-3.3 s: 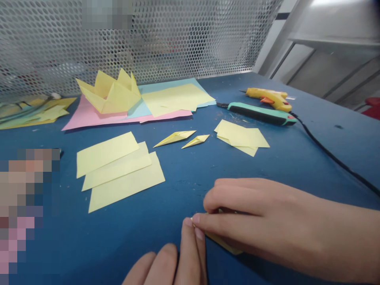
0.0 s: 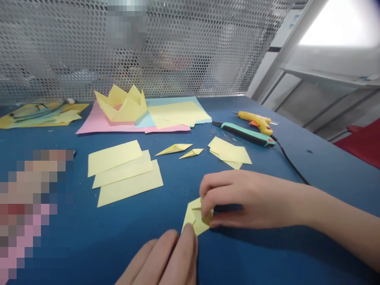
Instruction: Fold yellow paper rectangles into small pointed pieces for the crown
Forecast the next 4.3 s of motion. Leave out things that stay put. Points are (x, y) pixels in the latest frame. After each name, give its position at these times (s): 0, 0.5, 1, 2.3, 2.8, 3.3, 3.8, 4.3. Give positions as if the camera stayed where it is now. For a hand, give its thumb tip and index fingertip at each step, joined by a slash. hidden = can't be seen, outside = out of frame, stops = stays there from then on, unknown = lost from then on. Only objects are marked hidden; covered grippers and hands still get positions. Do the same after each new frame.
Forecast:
folded yellow paper piece: (197, 217) (199, 221) (194, 227) (194, 213) (193, 212) (190, 212) (187, 211) (183, 211)
right hand: (211, 217)/(208, 221) (210, 221)/(201, 230) (206, 256)/(202, 247) (202, 232)/(210, 223) (204, 219)/(208, 229) (195, 232)/(196, 226) (200, 213)/(203, 227) (188, 212)/(200, 219)

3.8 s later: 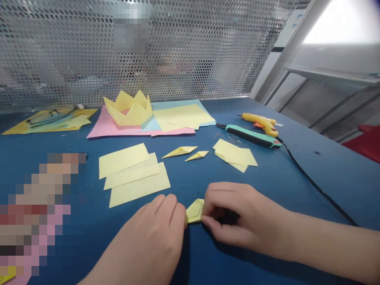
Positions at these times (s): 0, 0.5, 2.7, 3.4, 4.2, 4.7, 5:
folded yellow paper piece: (196, 212) (192, 212) (198, 211) (200, 213) (199, 225) (205, 228) (204, 229)
left hand: (184, 227)/(187, 223) (161, 227)/(177, 229) (169, 227)/(171, 245) (180, 217)/(176, 228) (186, 221)/(179, 237) (184, 218)/(181, 233) (182, 217)/(180, 234)
right hand: (209, 213)/(213, 227) (196, 213)/(208, 219) (210, 211)/(187, 205) (209, 213)/(190, 214) (198, 216)/(193, 224) (197, 215)/(195, 224) (197, 221)/(193, 223)

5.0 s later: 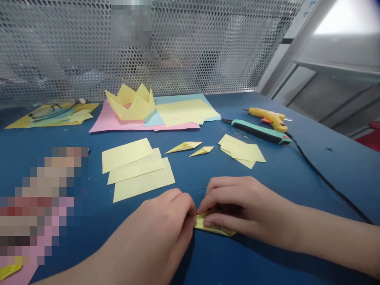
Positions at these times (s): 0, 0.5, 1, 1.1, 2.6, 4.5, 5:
left hand: (189, 213)/(186, 230) (176, 222)/(177, 239) (192, 239)/(190, 232) (195, 243)/(191, 230) (186, 223)/(201, 229) unknown
right hand: (205, 218)/(201, 220) (210, 218)/(203, 229) (210, 221)/(199, 230) (214, 221)/(201, 228) (216, 224)/(222, 210) (230, 214)/(232, 229) (226, 236)/(235, 229)

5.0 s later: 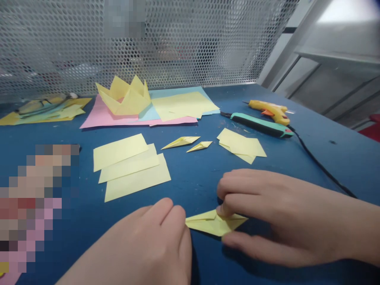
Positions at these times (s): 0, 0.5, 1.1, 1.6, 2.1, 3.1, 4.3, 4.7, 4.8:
folded yellow paper piece: (215, 223) (212, 221) (210, 220) (210, 222) (216, 219) (237, 244) hidden (168, 128) (168, 128)
yellow paper rectangle: (129, 164) (129, 164) (129, 164) (129, 164) (129, 164) (129, 164) (129, 164) (126, 184) (130, 189)
right hand: (223, 238)/(233, 229) (215, 223)/(215, 231) (213, 220)/(203, 225) (209, 221)/(200, 227) (209, 221)/(202, 230) (208, 261)/(224, 273) (147, 162)/(139, 142) (136, 220)/(125, 198) (140, 229)/(128, 207)

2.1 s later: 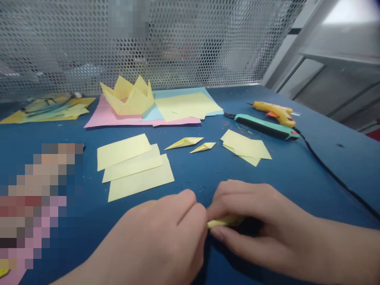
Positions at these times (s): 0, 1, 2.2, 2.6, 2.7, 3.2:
folded yellow paper piece: (222, 222) (248, 250) hidden (174, 128) stops
yellow paper rectangle: (132, 164) (132, 164) (132, 164) (130, 184) (133, 189) (175, 230)
left hand: (191, 223)/(190, 248) (207, 249)/outside unknown
right hand: (216, 224)/(208, 233) (219, 266)/(233, 279) (152, 162)/(144, 142) (141, 221)/(130, 198) (145, 230)/(133, 207) outside/(184, 254)

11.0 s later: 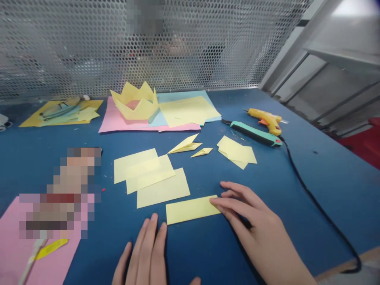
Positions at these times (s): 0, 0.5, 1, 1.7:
yellow paper rectangle: (194, 209) (196, 212) (192, 209) (193, 181)
right hand: (225, 203)/(213, 208) (210, 219)/(199, 200) (203, 192)/(202, 205) (188, 203)/(190, 205)

